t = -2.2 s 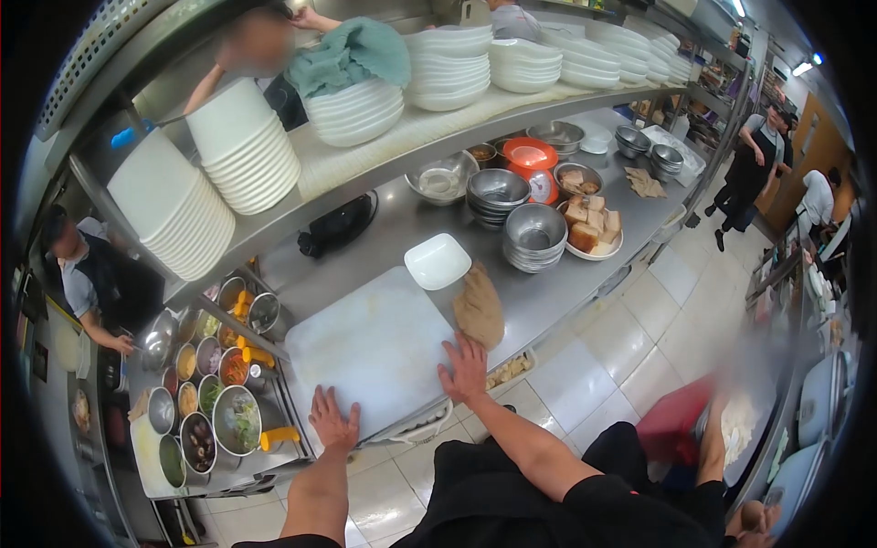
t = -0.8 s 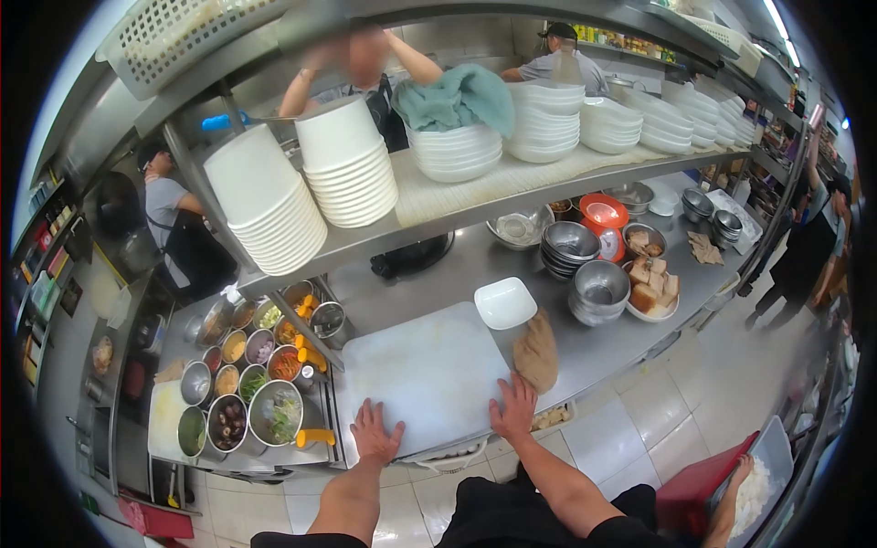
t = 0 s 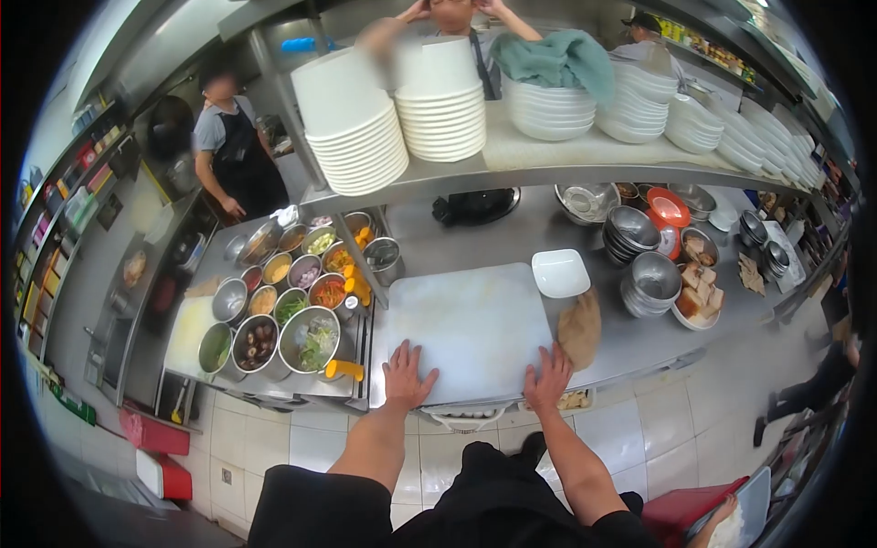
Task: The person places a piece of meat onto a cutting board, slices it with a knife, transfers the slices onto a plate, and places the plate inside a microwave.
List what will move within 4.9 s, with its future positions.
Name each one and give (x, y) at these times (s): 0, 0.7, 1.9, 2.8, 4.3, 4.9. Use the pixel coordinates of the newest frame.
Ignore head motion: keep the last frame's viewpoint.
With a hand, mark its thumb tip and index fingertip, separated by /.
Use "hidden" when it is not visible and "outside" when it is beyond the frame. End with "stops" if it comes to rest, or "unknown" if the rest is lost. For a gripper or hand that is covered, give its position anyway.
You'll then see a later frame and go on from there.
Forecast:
perforated steel colander bowl: (259, 244) (259, 244) (255, 240) (239, 281) (452, 327) (377, 314)
block of roasted pork belly: (255, 247) (255, 247) (255, 242) (249, 281) (470, 337) (469, 308)
left hand: (436, 369)/(416, 345) (435, 370)/(416, 345) (245, 248)/(248, 259) (202, 311)/(203, 310) (402, 332)/(396, 341) (339, 338)/(340, 341)
right hand: (531, 365)/(543, 345) (530, 366)/(542, 345) (536, 360)/(549, 350) (539, 366)/(549, 351) (487, 310)/(494, 305) (474, 326)/(478, 293)

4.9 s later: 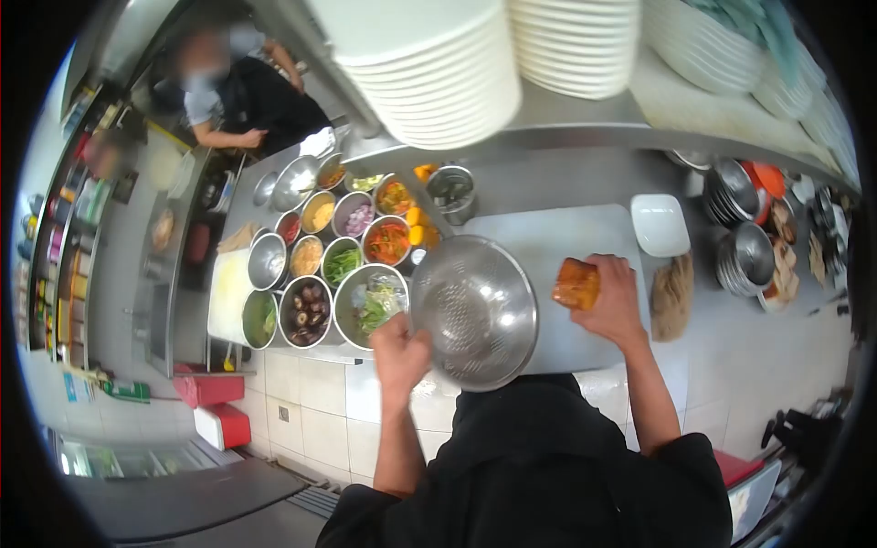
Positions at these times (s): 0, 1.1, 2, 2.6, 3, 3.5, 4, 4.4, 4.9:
perforated steel colander bowl: (473, 312) (295, 172) stops
long knife with yellow handle: (417, 341) (417, 341) (424, 335) (421, 344) (399, 376) (431, 394) (447, 372) (582, 333) (677, 341)
brown cloth: (671, 297) (671, 297) (697, 285) (669, 295) (621, 285) (614, 288) (595, 360) (661, 367) (661, 355)
left hand: (416, 328)/(416, 329) (276, 212)/(277, 207) (413, 341)/(398, 339) (391, 329)/(387, 343) (281, 393)/(293, 403) (395, 435)/(390, 428) (446, 426)/(444, 426) (544, 398)/(529, 392) (637, 390)/(625, 373)
right hand: (577, 301)/(586, 262) (642, 342)/(658, 337) (689, 293)/(702, 279) (660, 303)/(665, 289) (617, 292)/(625, 273) (602, 310)/(609, 293) (600, 364)/(597, 348) (682, 352)/(672, 339) (664, 356)/(669, 334)

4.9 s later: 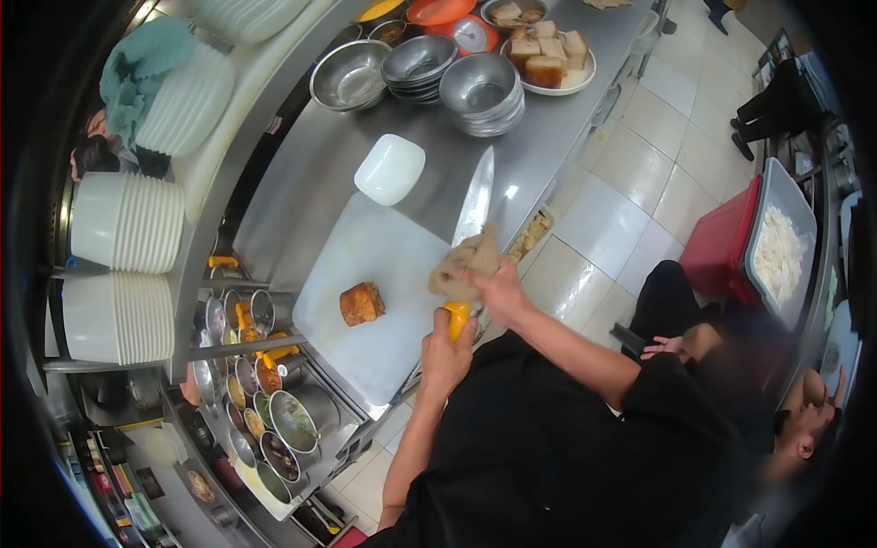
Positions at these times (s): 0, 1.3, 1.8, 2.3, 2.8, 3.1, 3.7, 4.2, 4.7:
block of roasted pork belly: (362, 304) (362, 304) (362, 304) (388, 340) stops
long knife with yellow handle: (470, 240) (381, 408) (386, 388) (394, 343) (394, 319) (394, 319) (398, 318) (415, 342) (412, 372)
brown cloth: (465, 267) (518, 185) (496, 172) stops
left hand: (472, 317)/(451, 313) (421, 452)/(425, 449) (397, 426)/(425, 434) (396, 402)/(428, 412) (393, 378)/(422, 388) (392, 376)/(421, 386) (395, 374)/(421, 383) (416, 400)/(441, 409) (404, 423)/(436, 442)
right hand: (456, 271)/(458, 243) (503, 190)/(507, 174) (383, 319)/(354, 283) (405, 347)/(377, 320) (405, 354)/(387, 342) stops

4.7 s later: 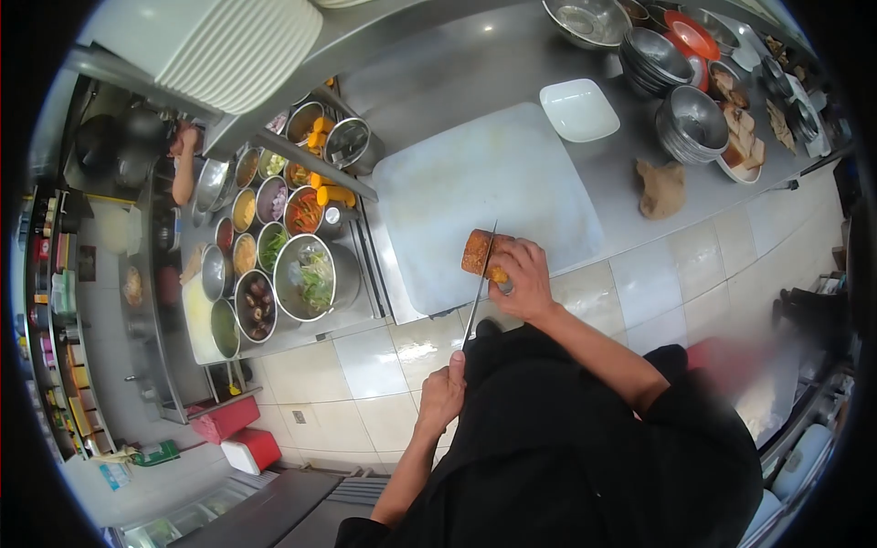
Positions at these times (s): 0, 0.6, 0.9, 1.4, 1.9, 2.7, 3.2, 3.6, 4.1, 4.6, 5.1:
long knife with yellow handle: (477, 299) (479, 275) (481, 281) (485, 282) (485, 251) (477, 255) (494, 251) (502, 242) (502, 245) (495, 280) (498, 250)
left hand: (455, 349)/(460, 382) (461, 319)/(456, 359) (465, 322)/(466, 353) (470, 320)/(470, 352) (463, 312)/(473, 349) (459, 306)/(487, 344) (477, 308)/(488, 335) (483, 298)/(490, 323) (485, 302)/(489, 320) (475, 340)/(480, 361) (482, 305)/(486, 330)
right hand: (497, 278)/(494, 259) (491, 263)/(493, 243) (443, 191)/(437, 165) (445, 193)/(441, 164) (539, 161)/(538, 155) (497, 287)/(497, 276) (547, 301)/(551, 287) (508, 282)/(508, 261) stops

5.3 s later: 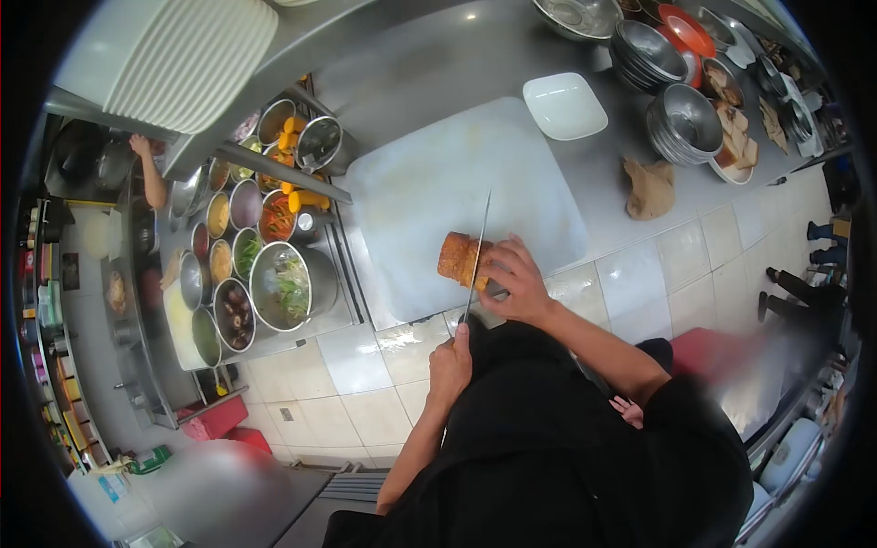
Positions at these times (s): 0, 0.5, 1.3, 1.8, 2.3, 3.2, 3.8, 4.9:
long knife with yellow handle: (476, 267) (473, 285) (476, 275) (482, 253) (423, 280) (454, 235) (452, 281) (451, 275)
left hand: (461, 323)/(465, 346) (461, 328)/(463, 351) (465, 316)/(466, 350) (459, 313)/(466, 347) (415, 323)/(428, 361) (437, 297)/(452, 318) (438, 337)/(446, 358) (443, 319)/(450, 345)
right hand: (484, 285)/(483, 264) (419, 204)/(409, 164) (426, 188)/(424, 148) (523, 236)/(536, 198) (493, 279)/(498, 233) (460, 270)/(452, 253) (459, 271)/(454, 252) (395, 205)/(386, 172)

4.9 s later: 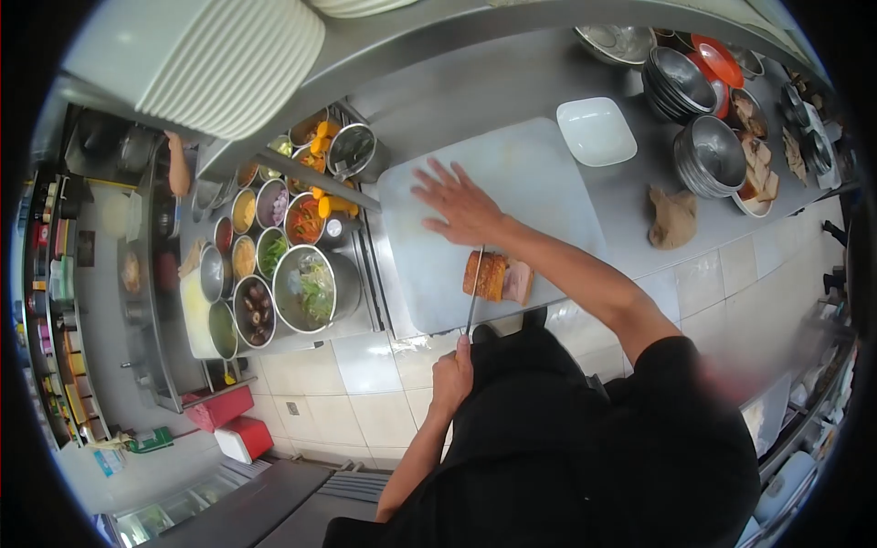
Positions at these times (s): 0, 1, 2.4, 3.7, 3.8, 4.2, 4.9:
block of roasted pork belly: (485, 275) (485, 275) (463, 251) (441, 231) stops
long knife with yellow handle: (474, 290) (479, 278) (441, 306) (433, 315) (423, 301) (400, 306) (394, 303)
slice of pork belly: (517, 281) (517, 281) hidden (565, 209) stops
left hand: (464, 333)/(468, 359) (467, 319)/(467, 352) (430, 345)/(439, 376) (406, 360)/(405, 379) (400, 363)/(404, 386) (384, 371)/(396, 399) (385, 371)/(404, 398)
right hand: (426, 219)/(419, 186) (437, 195)/(437, 159) (463, 267)/(464, 219) (537, 242)/(546, 212) (506, 265)/(517, 228) (458, 292)/(476, 254) (411, 349)/(398, 319)

